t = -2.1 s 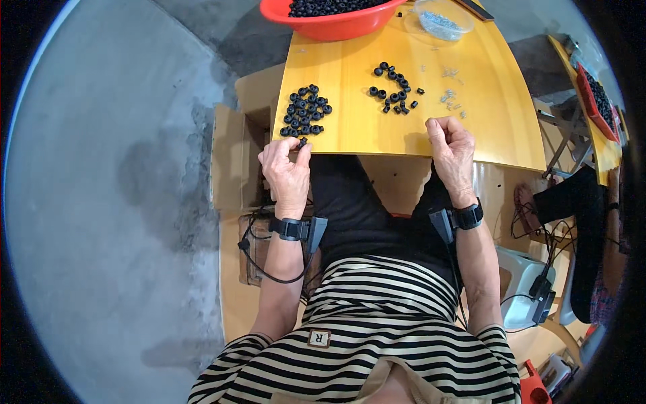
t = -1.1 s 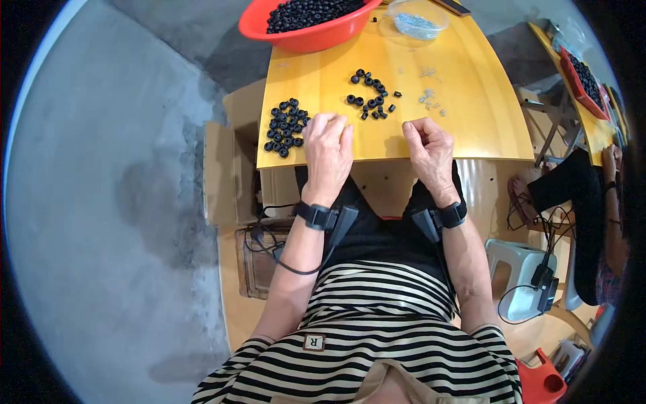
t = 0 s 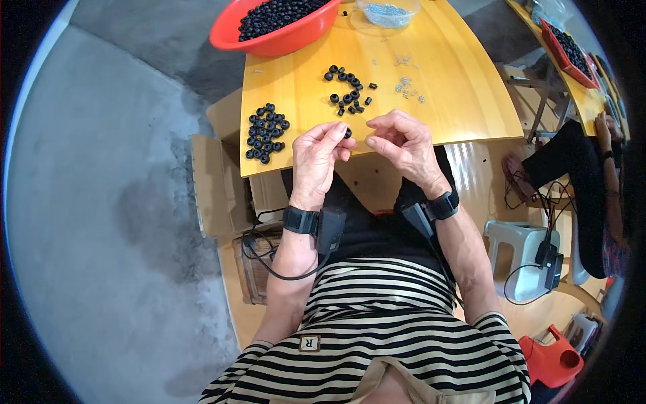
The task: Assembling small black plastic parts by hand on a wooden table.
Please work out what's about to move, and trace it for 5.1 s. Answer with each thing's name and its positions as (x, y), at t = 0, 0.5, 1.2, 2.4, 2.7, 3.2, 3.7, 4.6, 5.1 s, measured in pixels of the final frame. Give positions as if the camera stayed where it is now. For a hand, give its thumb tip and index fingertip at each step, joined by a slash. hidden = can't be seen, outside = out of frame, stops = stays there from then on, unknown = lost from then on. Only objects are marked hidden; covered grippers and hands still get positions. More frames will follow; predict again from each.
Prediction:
round black plastic cap: (347, 132) (363, 132) (365, 133) (365, 138) (365, 138) (368, 140) (370, 142) (367, 143) (354, 142)
left hand: (338, 125)/(345, 125) (357, 129)/(365, 128) (362, 140)/(364, 126) (367, 148)/(364, 134) (368, 147)/(365, 134) (371, 150)/(367, 136) (375, 151)/(371, 138) (373, 153)/(369, 137) (361, 153)/(358, 139)
right hand: (371, 139)/(373, 127) (368, 140)/(367, 128) (373, 140)/(371, 129) (414, 93)/(421, 90) (416, 92)/(420, 91) (379, 138)/(386, 137) (374, 145)/(382, 141) (369, 137)/(375, 146) (364, 137)/(370, 141)

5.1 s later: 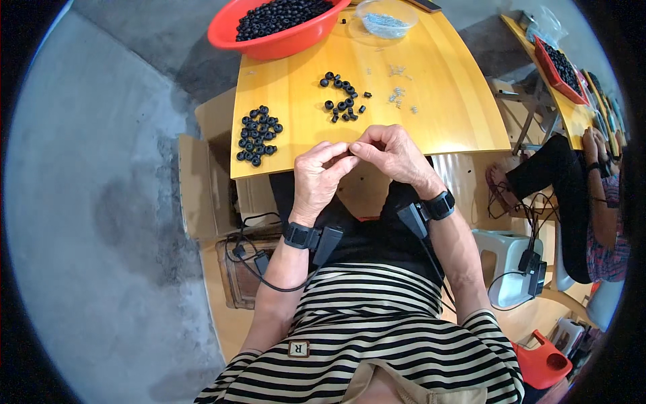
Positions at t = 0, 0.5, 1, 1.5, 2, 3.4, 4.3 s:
round black plastic cap: (347, 149) (335, 147) (340, 164) (355, 215) (358, 215) stops
small black plastic plug: (354, 117) (353, 117) (371, 150) (370, 195) (368, 193) (377, 203) (372, 211)
small silver screw: hidden (335, 147) (340, 165) (356, 216) (359, 216) stops
left hand: (352, 160)/(351, 146) (337, 155)/(332, 142) (344, 177)/(341, 158) (358, 231)/(357, 205) (361, 229)/(358, 203) (360, 229)/(356, 203) (363, 225)/(360, 204)
right hand: (356, 145)/(361, 149) (358, 122)/(361, 115) (374, 152)/(373, 147) (378, 198)/(372, 189) (372, 199)/(367, 188) (378, 211)/(376, 199) (374, 218)/(373, 206)

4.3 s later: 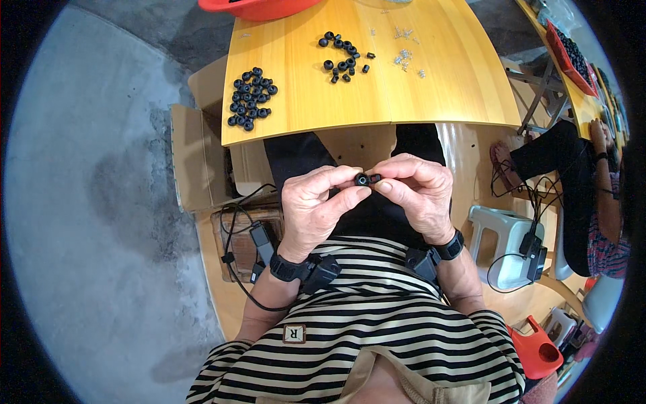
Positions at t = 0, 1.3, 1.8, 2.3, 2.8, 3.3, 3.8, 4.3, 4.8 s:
round black plastic cap: (361, 180) (360, 181) (362, 181) (363, 182) (372, 188) (372, 191) hidden hidden hidden
left hand: (365, 194)/(362, 171) (361, 193)/(361, 169) (360, 191)/(361, 169) (362, 191)/(364, 172) (376, 202)/(375, 177) (376, 205)/(376, 178) (373, 203)/(377, 188) stops
right hand: (377, 187)/(377, 173) (373, 190)/(372, 177) (374, 189)/(373, 179) (373, 185)/(373, 175) (383, 190)/(367, 179) (378, 189)/(374, 194) (375, 198)/(375, 202) (369, 203)/(360, 200) (368, 201)/(360, 201)

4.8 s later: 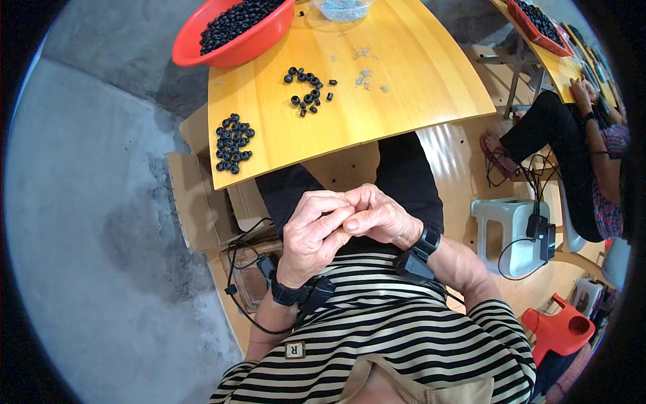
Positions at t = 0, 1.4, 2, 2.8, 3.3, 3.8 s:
pile of black plastic knobs: (233, 142) (233, 142) (233, 142) (233, 142) (236, 136) (237, 120)
left hand: (354, 227)/(352, 210) (349, 217)/(348, 200) (332, 208)/(326, 193) (231, 175)/(217, 161) (266, 144)/(216, 131) (261, 125)/(224, 115)
right hand: (345, 223)/(340, 224) (346, 203)/(347, 218) (333, 192)/(336, 208) (344, 166)/(342, 179) (344, 174)/(342, 188) (344, 171)/(342, 186)

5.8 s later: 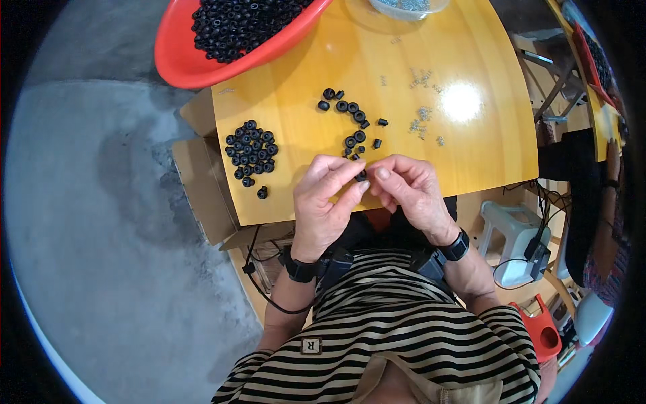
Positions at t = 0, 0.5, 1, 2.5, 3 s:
round black plastic cap: (360, 176) (378, 182) stops
left hand: (362, 184)/(361, 161) (370, 195)/(373, 173) (371, 193)/(372, 175) stops
right hand: (375, 174)/(370, 178) (373, 189)/(377, 192) (424, 165)/(429, 164) (440, 122)/(441, 115) (436, 120)/(435, 109)

